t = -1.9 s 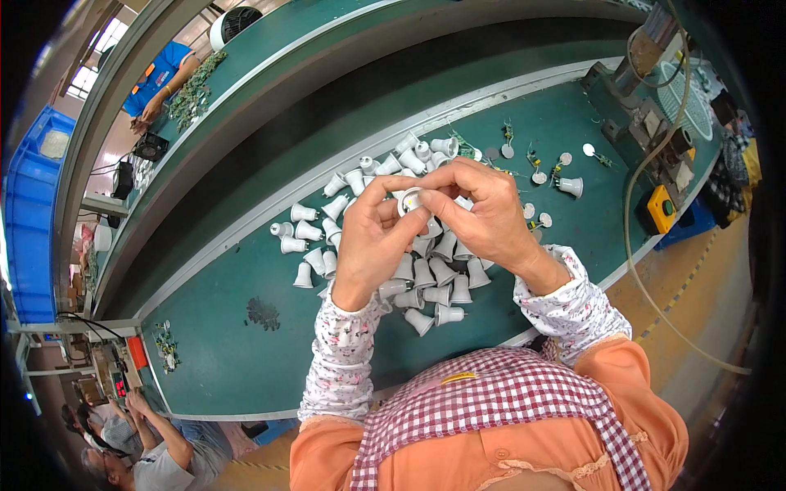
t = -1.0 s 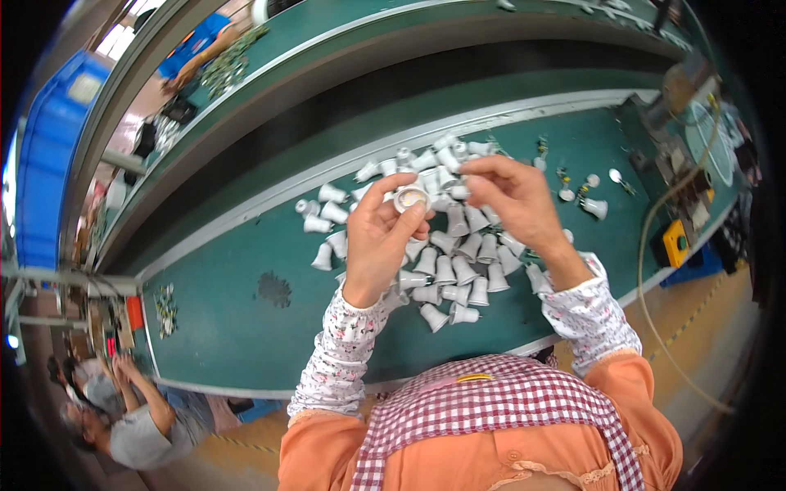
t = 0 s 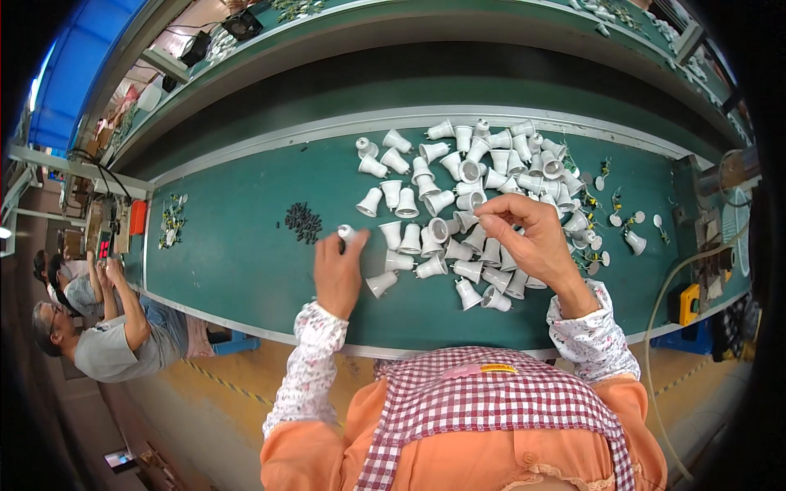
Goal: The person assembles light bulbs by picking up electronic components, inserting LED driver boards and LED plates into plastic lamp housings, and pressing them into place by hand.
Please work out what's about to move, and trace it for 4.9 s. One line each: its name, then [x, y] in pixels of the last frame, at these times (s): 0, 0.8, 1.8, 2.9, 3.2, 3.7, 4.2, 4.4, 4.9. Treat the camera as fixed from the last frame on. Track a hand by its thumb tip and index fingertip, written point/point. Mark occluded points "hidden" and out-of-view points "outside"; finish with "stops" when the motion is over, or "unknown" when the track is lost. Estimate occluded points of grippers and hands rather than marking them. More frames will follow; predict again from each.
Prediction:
white lamp housing with fitted LED plate: [348, 236] [340, 241] [437, 221] [462, 203] [463, 200] [477, 196] [483, 212] [471, 227] [481, 464]
left hand: [348, 247]/[357, 232] [349, 250]/[347, 231] [431, 218]/[445, 198] [458, 200]/[476, 181] [455, 194]/[474, 173] [454, 194]/[472, 164] [455, 211]/[476, 182] [442, 223]/[465, 202] [437, 453]/[446, 477]
right hand: [483, 222]/[479, 215] [455, 239]/[451, 232] [448, 224]/[447, 205] [476, 215]/[478, 197] [478, 217]/[479, 194] [527, 185]/[517, 183] [519, 197]/[513, 207] [521, 231]/[517, 229] [481, 476]/[496, 472]

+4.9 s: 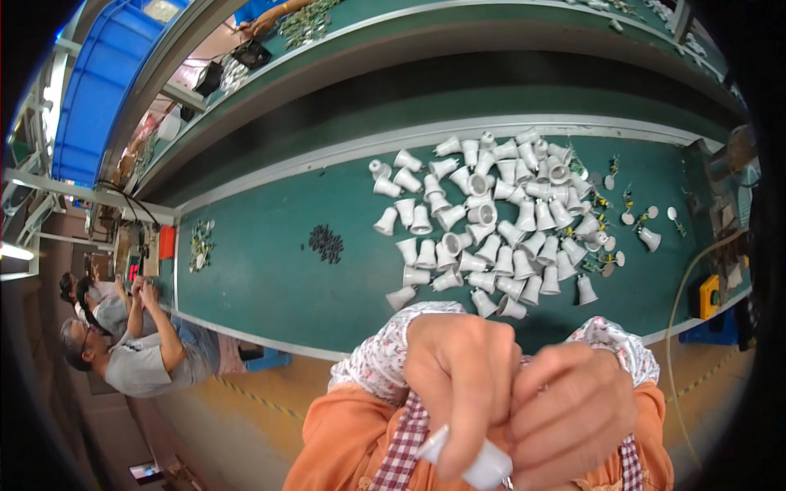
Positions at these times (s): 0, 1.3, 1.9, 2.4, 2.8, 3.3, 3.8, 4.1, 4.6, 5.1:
white lamp housing with fitted LED plate: [470, 459] hidden hidden [465, 295] [470, 288] [463, 277] [457, 273] [484, 273] [383, 144] [390, 49]
left hand: [424, 445]/[438, 470] outside/[414, 470] outside [418, 325]/[441, 317] [433, 305]/[453, 296] [419, 287]/[440, 282] [416, 293]/[441, 288] [456, 287]/[476, 282] [379, 150]/[389, 136] [392, 61]/[391, 52]
right hand: [472, 471]/[486, 468] [536, 442]/[544, 440] [536, 448]/[560, 419] [474, 302]/[472, 291] [478, 302]/[478, 286] [471, 290]/[467, 276] [480, 287]/[482, 279] [491, 291]/[488, 281] [571, 232]/[575, 238] [608, 198]/[604, 207]

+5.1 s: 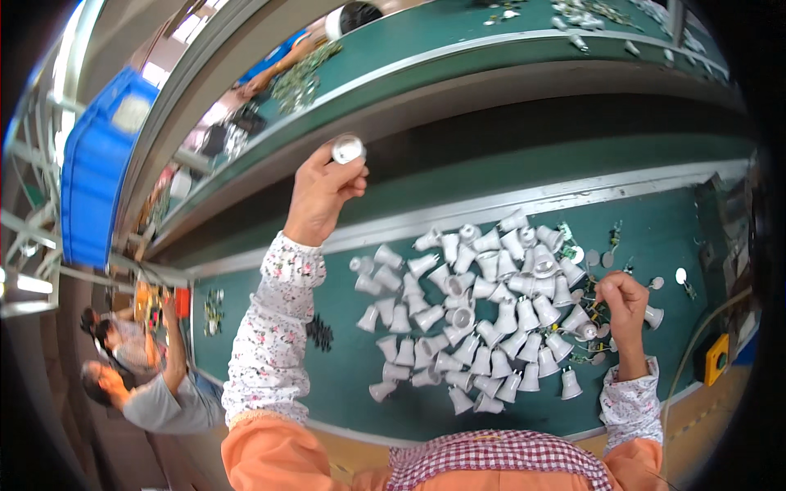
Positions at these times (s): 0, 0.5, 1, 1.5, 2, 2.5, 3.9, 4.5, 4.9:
white lamp housing with fitted LED plate: [348, 151] [385, 122] [416, 99] [442, 82] hidden hidden hidden hidden hidden
round LED plate with wired driver board: hidden hidden hidden hidden hidden [557, 336] [531, 352] [523, 356] [525, 350]
left hand: [356, 159]/[357, 143] [398, 62]/[384, 69] [408, 79]/[402, 79] [408, 157]/[409, 147] [425, 386]/[396, 351] [499, 365]/[482, 328] [500, 355]/[507, 342] [488, 347]/[493, 345] [447, 335]/[455, 340]
right hand: [605, 283]/[600, 292] [601, 287]/[602, 287] [593, 293]/[596, 288] [589, 286]/[593, 287] [573, 283]/[577, 269] [545, 343]/[554, 321] [517, 358]/[523, 344] [506, 359]/[508, 348] [504, 354]/[507, 340]

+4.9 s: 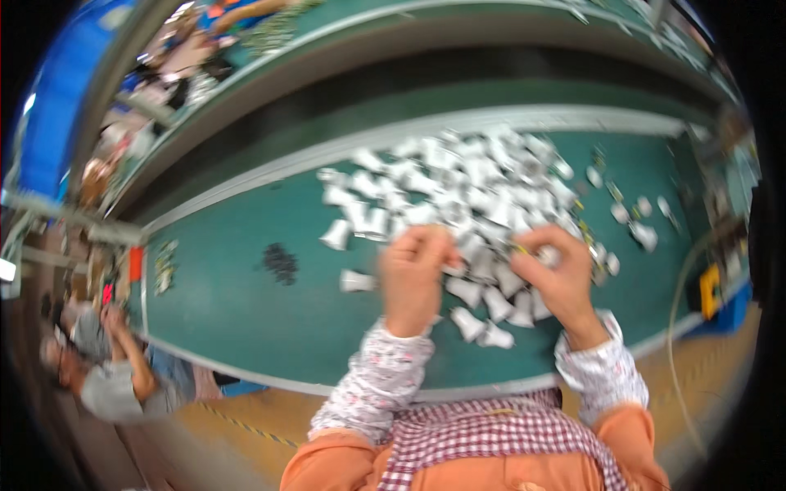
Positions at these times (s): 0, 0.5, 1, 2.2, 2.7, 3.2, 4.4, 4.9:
round LED plate with wired driver board: [536, 254] [524, 265] [522, 260] [499, 254] [506, 260] [506, 251] [556, 204] [573, 220]
left hand: [447, 236]/[455, 244] [482, 256]/[479, 242] [477, 244]/[476, 237] [487, 264]/[487, 251] [489, 275]/[488, 260] [491, 262]/[487, 229] [446, 236]/[449, 231] [486, 261]/[479, 228]
right hand: [512, 261]/[515, 244] [503, 274]/[501, 253] [501, 268]/[500, 248] [513, 254]/[505, 247] [515, 256]/[506, 254] [524, 244]/[504, 238] [557, 212]/[551, 225] [572, 227]/[567, 229]

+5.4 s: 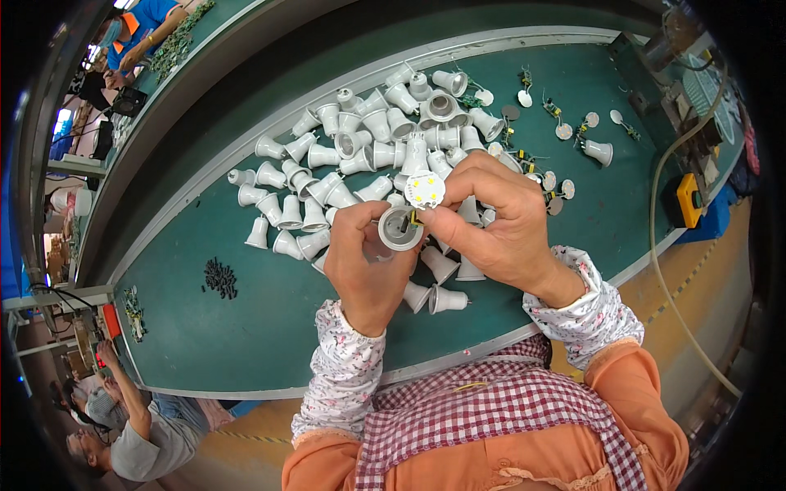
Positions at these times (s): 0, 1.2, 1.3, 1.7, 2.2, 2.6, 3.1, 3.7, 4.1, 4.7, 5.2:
round LED plate with wired driver board: [422, 195] [405, 211] [405, 211] [402, 213] [426, 219] [422, 206] [416, 187] [422, 206] [420, 212] stops
white plastic lamp housing: [400, 227] [403, 234] [403, 235] [400, 236] [420, 235] [443, 169] [405, 203] [414, 210] [419, 213] stops
left hand: [417, 229]/[383, 207] [421, 232]/[390, 213] [419, 234]/[388, 214] [416, 236]/[389, 215] [415, 236]/[408, 212] [456, 246]/[466, 232] [416, 213]/[395, 173] [419, 217]/[410, 173] [410, 210]/[411, 177] [410, 209]/[415, 179] [424, 220]/[420, 192]
right hand: [433, 215]/[445, 206] [420, 229]/[434, 228] [420, 229]/[434, 228] [419, 230]/[433, 228] [419, 231]/[419, 212] [457, 165]/[434, 169] [434, 203]/[424, 184] [430, 201]/[430, 191] [428, 204]/[431, 194] [430, 214]/[433, 197] [437, 206]/[431, 191]

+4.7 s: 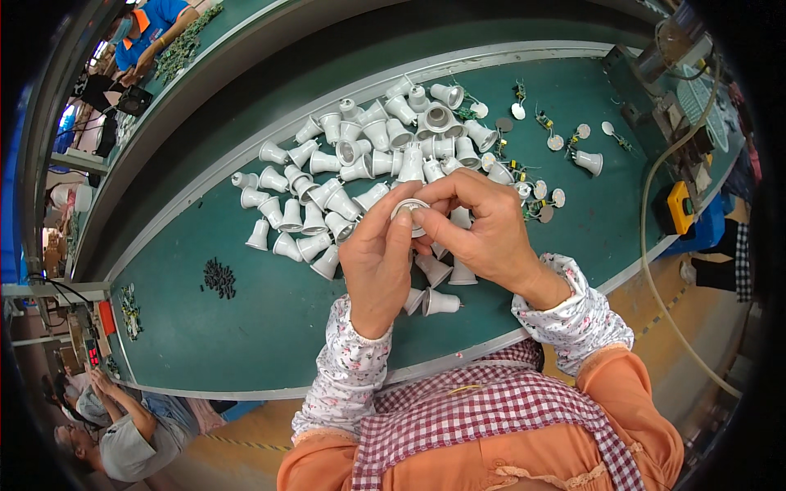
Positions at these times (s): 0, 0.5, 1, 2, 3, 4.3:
round LED plate with wired driver board: [410, 217] [413, 219] [407, 219] [297, 288] [370, 266] [413, 219]
white plastic lamp housing: [410, 218] [415, 220] [407, 220] [297, 289] [372, 267] [414, 222]
left hand: [405, 213]/[411, 185] [419, 224]/[415, 198] [416, 221]/[406, 201] [304, 288]/[297, 269] [373, 264]/[375, 234] [419, 224]/[420, 194]
right hand: [424, 217]/[427, 202] [431, 211]/[426, 197] [426, 219]/[416, 203] [417, 226]/[412, 214] [399, 266]/[392, 246] [433, 216]/[427, 199]

